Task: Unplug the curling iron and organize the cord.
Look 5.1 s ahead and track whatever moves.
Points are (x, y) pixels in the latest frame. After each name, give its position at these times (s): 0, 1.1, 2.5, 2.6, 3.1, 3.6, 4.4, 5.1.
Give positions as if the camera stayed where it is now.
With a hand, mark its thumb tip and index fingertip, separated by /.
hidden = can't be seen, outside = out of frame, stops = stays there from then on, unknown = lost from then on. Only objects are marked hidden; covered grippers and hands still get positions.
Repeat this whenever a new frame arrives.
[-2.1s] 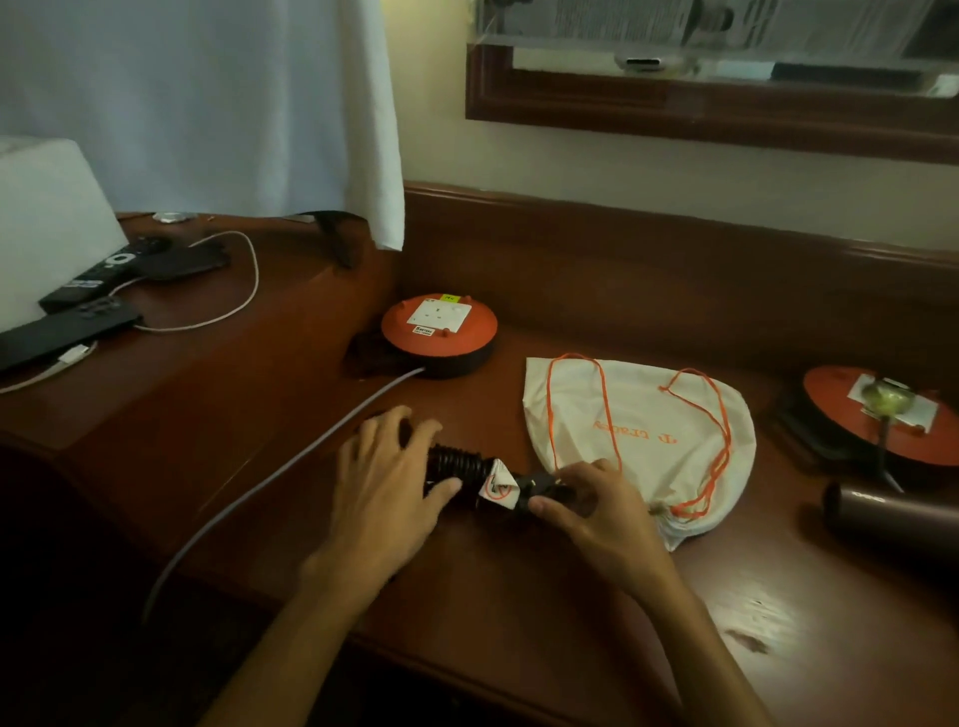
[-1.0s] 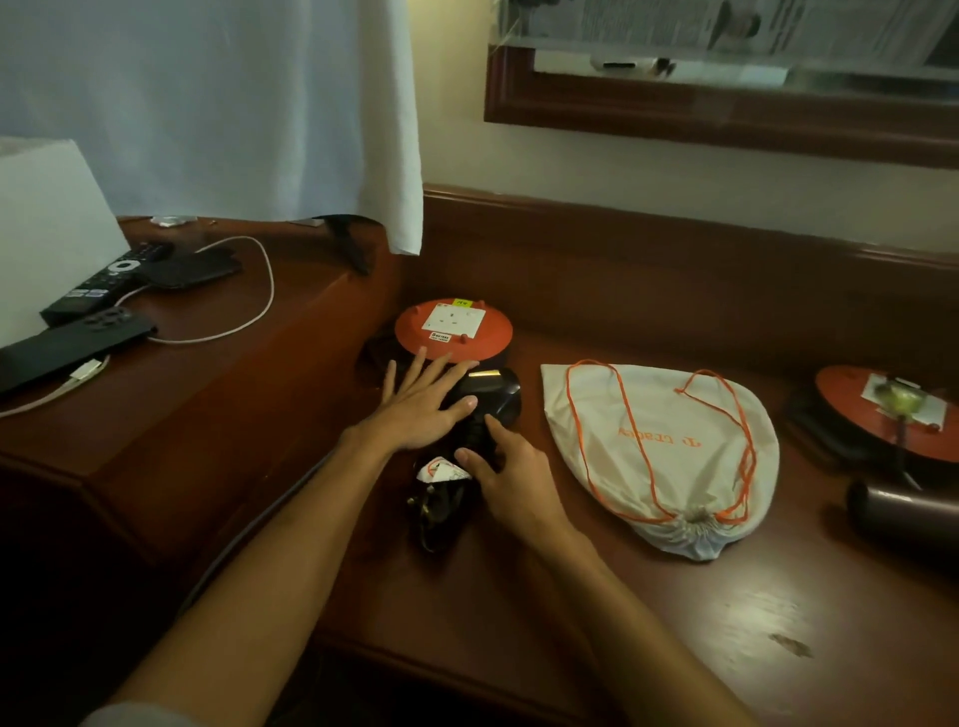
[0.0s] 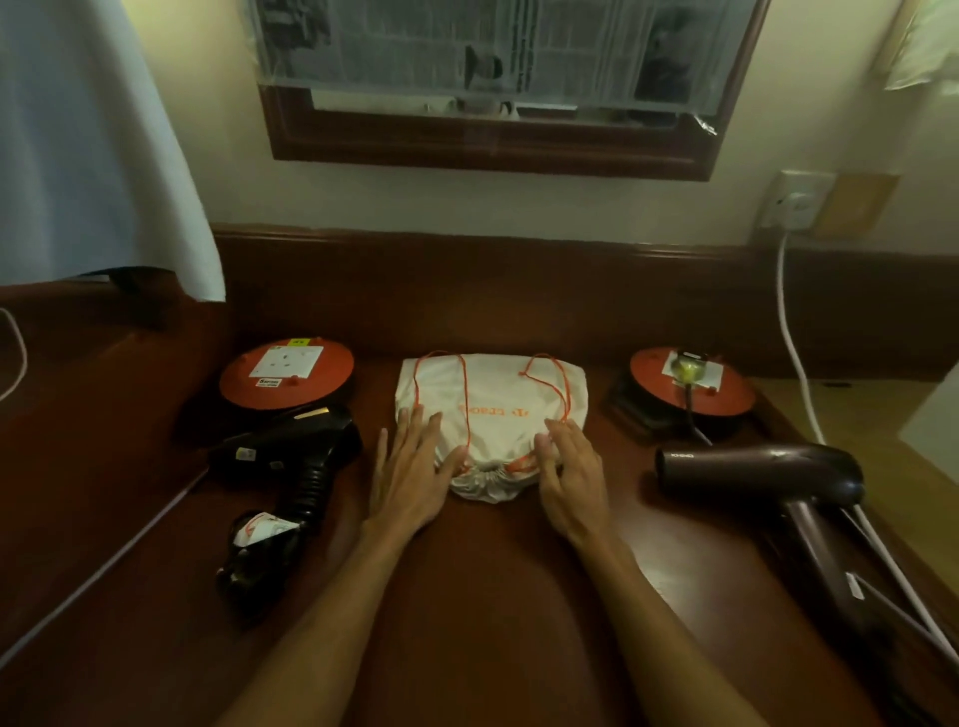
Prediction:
purple-brown hair dryer with cord: (791, 486) (748, 477) (775, 468) (775, 468) (775, 468) (775, 468) (792, 461) (617, 509)
left hand: (461, 445)/(435, 411) (700, 449)/(693, 423) (683, 386)/(666, 351) (684, 386)/(669, 355) (673, 379)/(665, 360) (588, 398)/(591, 404) (695, 486)/(698, 440) (667, 498)/(637, 475)
right hand: (540, 439)/(545, 425) (791, 448)/(783, 427) (675, 365)/(692, 359) (677, 362)/(694, 355) (679, 351)/(696, 345) (602, 403)/(627, 377) (809, 548)/(831, 523) (824, 458)/(832, 429)

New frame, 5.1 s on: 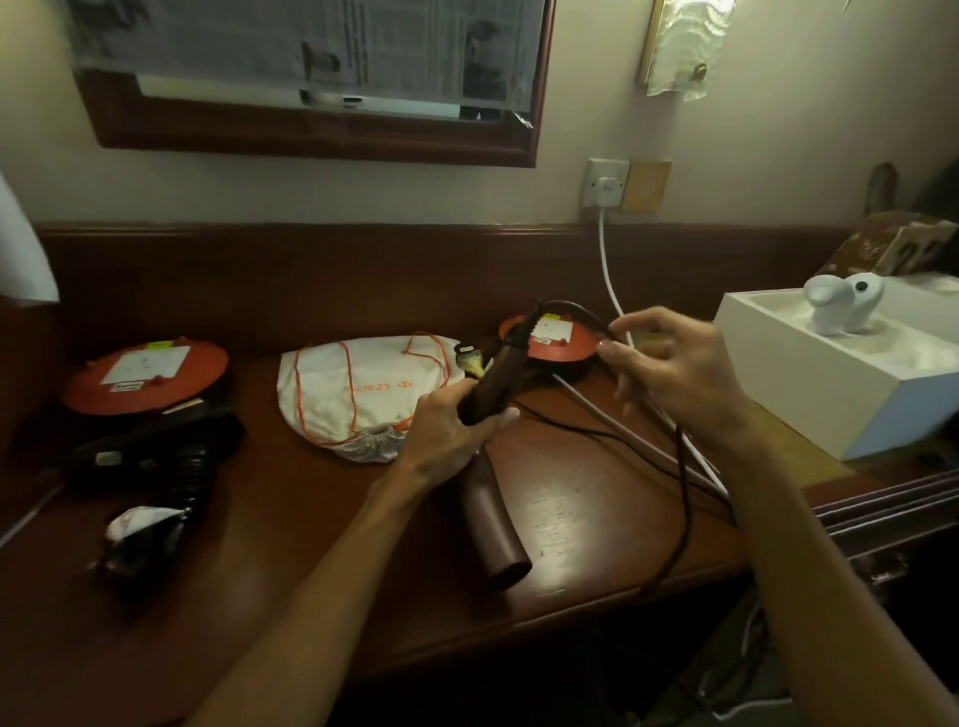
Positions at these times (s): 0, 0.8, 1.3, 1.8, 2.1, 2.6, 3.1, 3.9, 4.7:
purple-brown hair dryer with cord: (479, 427) (450, 424) (485, 435) (474, 453) (452, 449) (434, 458) (444, 457) (470, 484) (451, 468)
left hand: (517, 411)/(496, 401) (484, 423)/(474, 407) (505, 437)/(489, 403) (494, 443)/(476, 381) (487, 444)/(446, 427) (464, 461)/(442, 434) (472, 461)/(445, 430) (485, 507)/(484, 432) (482, 490)/(479, 445)
right hand: (605, 350)/(612, 331) (478, 479)/(454, 448) (513, 488)/(500, 474) (493, 483)/(473, 473) (489, 492)/(471, 476) (478, 492)/(456, 475) (481, 488)/(464, 478) (507, 409)/(522, 426) (497, 538)/(525, 564)

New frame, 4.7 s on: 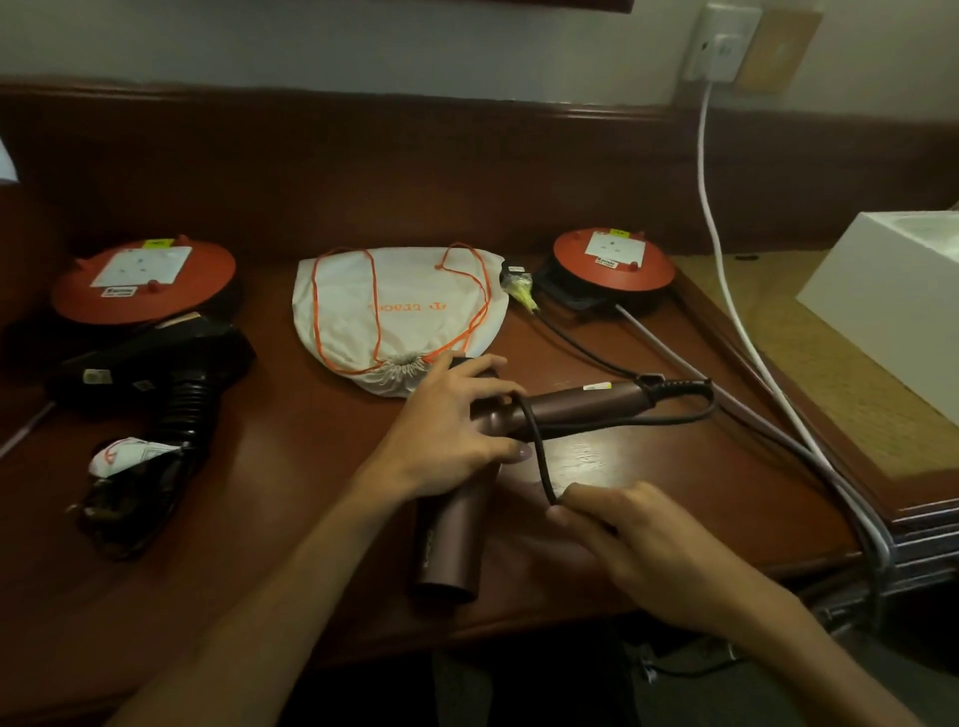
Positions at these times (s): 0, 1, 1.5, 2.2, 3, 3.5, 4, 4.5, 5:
purple-brown hair dryer with cord: (494, 423) (506, 455) (508, 459) (479, 431) (487, 444) (495, 452) (477, 483) (498, 473) (486, 464)
left hand: (532, 453)/(530, 394) (528, 489)/(554, 397) (537, 497)/(560, 421) (524, 460)/(522, 400) (540, 458)/(528, 403) (555, 477)/(540, 427) (533, 525)/(530, 458) (548, 512)/(547, 443) (544, 496)/(531, 433)
right hand: (550, 520)/(583, 553) (556, 416)/(547, 434) (610, 431)/(658, 435) (545, 501)/(523, 467) (573, 544)/(537, 472) (552, 548)/(530, 523) (537, 459)/(576, 455) (535, 442)/(549, 466) (640, 511)/(646, 544)

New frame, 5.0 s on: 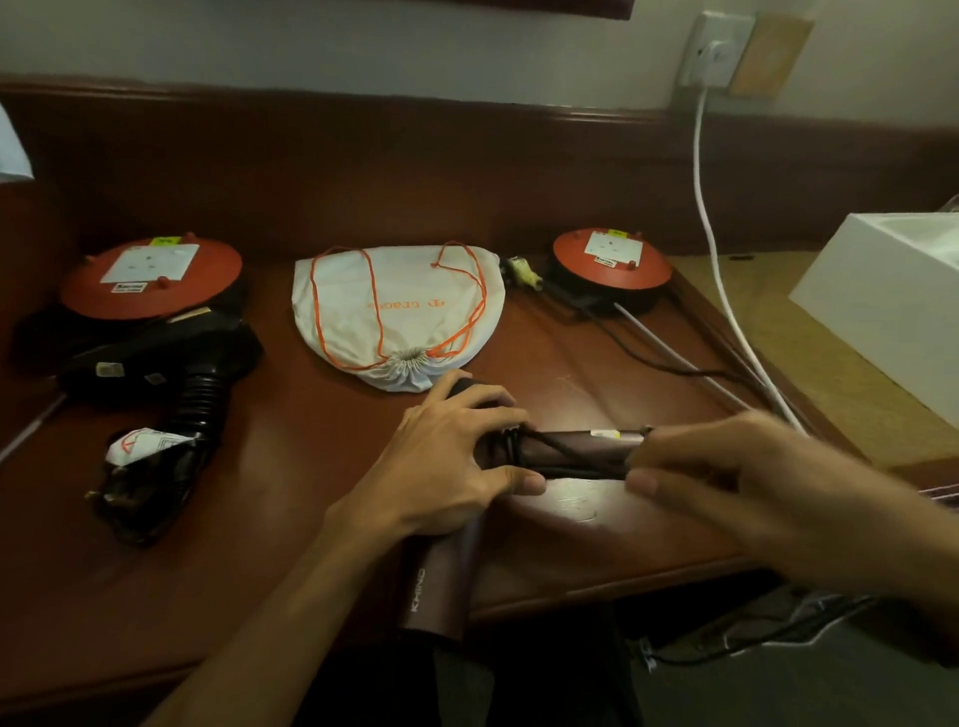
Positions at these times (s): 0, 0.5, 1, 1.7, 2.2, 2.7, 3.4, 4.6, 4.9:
purple-brown hair dryer with cord: (494, 450) (465, 458) (490, 470) (482, 456) (455, 450) (474, 461) (491, 464) (434, 438) (432, 435)
left hand: (549, 482)/(535, 423) (523, 485)/(517, 429) (550, 509)/(540, 383) (545, 480)/(525, 413) (527, 462)/(512, 409) (539, 497)/(531, 422) (544, 479)/(538, 425) (490, 447)/(487, 401) (486, 453)/(482, 406)
right hand: (643, 488)/(649, 521) (546, 530)/(556, 548) (545, 437)/(566, 437) (599, 433)/(597, 442) (548, 523)/(514, 495) (536, 456)/(551, 456) (535, 448)/(538, 469) (515, 501)/(494, 455) (536, 488)/(543, 495)

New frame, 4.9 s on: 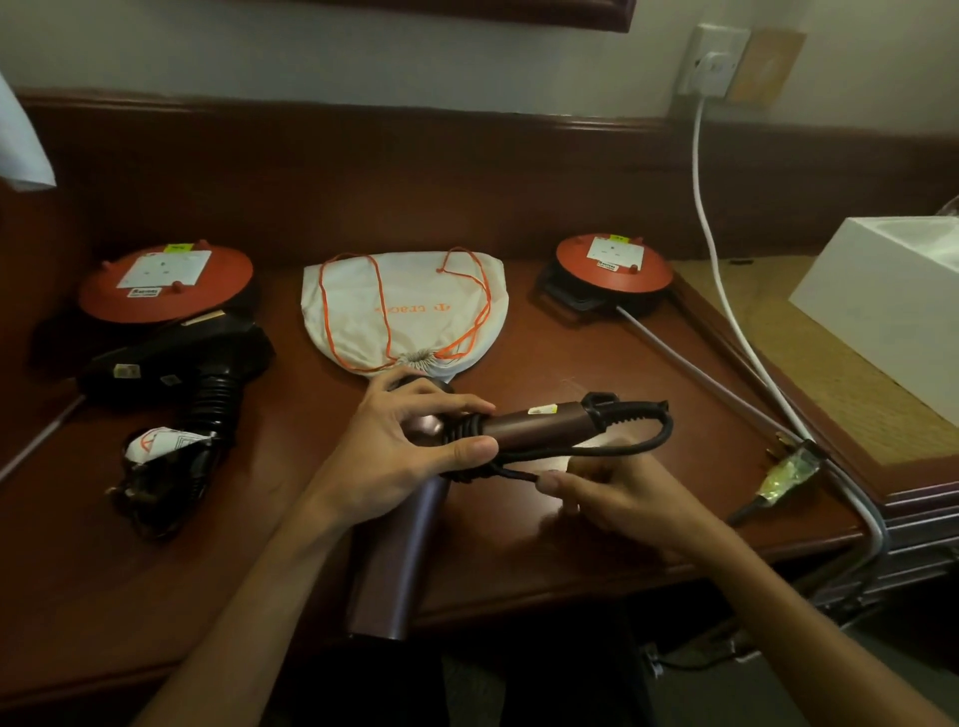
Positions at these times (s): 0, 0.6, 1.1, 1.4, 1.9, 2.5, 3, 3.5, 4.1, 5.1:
purple-brown hair dryer with cord: (442, 432) (464, 453) (480, 441) (468, 457) (471, 470) (412, 425) (476, 451) (464, 438) (447, 418) (452, 422)
left hand: (496, 448)/(491, 404) (526, 486)/(506, 377) (519, 446)/(508, 406) (495, 406)/(497, 419) (495, 518)/(524, 419) (471, 469)/(480, 394) (538, 490)/(501, 381) (530, 453)/(502, 412) (516, 427)/(476, 383) (507, 427)/(466, 398)
right hand: (544, 484)/(550, 492) (517, 429)/(536, 442) (524, 417)/(532, 445) (533, 497)/(508, 504) (521, 521)/(491, 474) (478, 459)/(507, 478) (514, 398)/(507, 395) (520, 432)/(516, 389) (531, 482)/(537, 478) (569, 418)/(580, 403)

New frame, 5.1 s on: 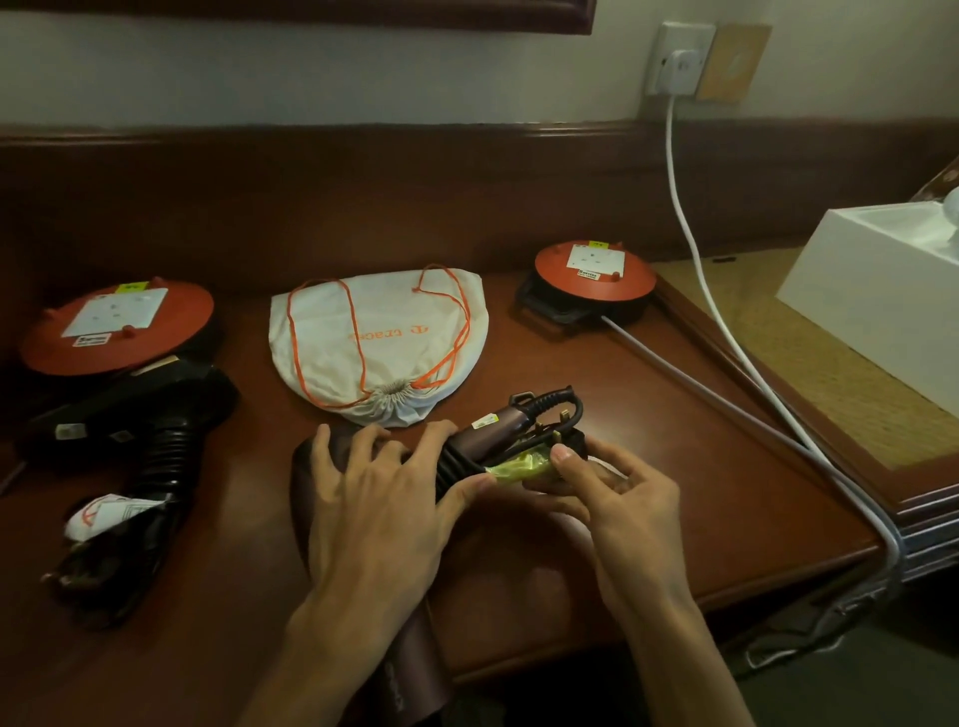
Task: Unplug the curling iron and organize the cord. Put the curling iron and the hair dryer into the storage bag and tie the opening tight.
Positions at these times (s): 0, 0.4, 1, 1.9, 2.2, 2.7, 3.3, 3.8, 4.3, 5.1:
purple-brown hair dryer with cord: (427, 472) (428, 464) (447, 468) (417, 474) (463, 444) (648, 363) (650, 349) stops
left hand: (490, 468)/(446, 434) (475, 452)/(431, 418) (510, 474)/(469, 418) (403, 529)/(332, 430) (457, 479)/(410, 403) (628, 388)/(615, 324) (557, 392)/(553, 349) (388, 396)/(380, 385) (376, 394)/(371, 376) (355, 395)/(370, 397)
right hand: (558, 452)/(568, 432) (560, 453)/(564, 405) (565, 451)/(565, 410) (481, 510)/(448, 425) (492, 524)/(492, 423) (660, 417)/(679, 355) (655, 402)/(686, 349) (387, 395)/(398, 379) (385, 386)/(402, 382) (428, 380)/(407, 393)

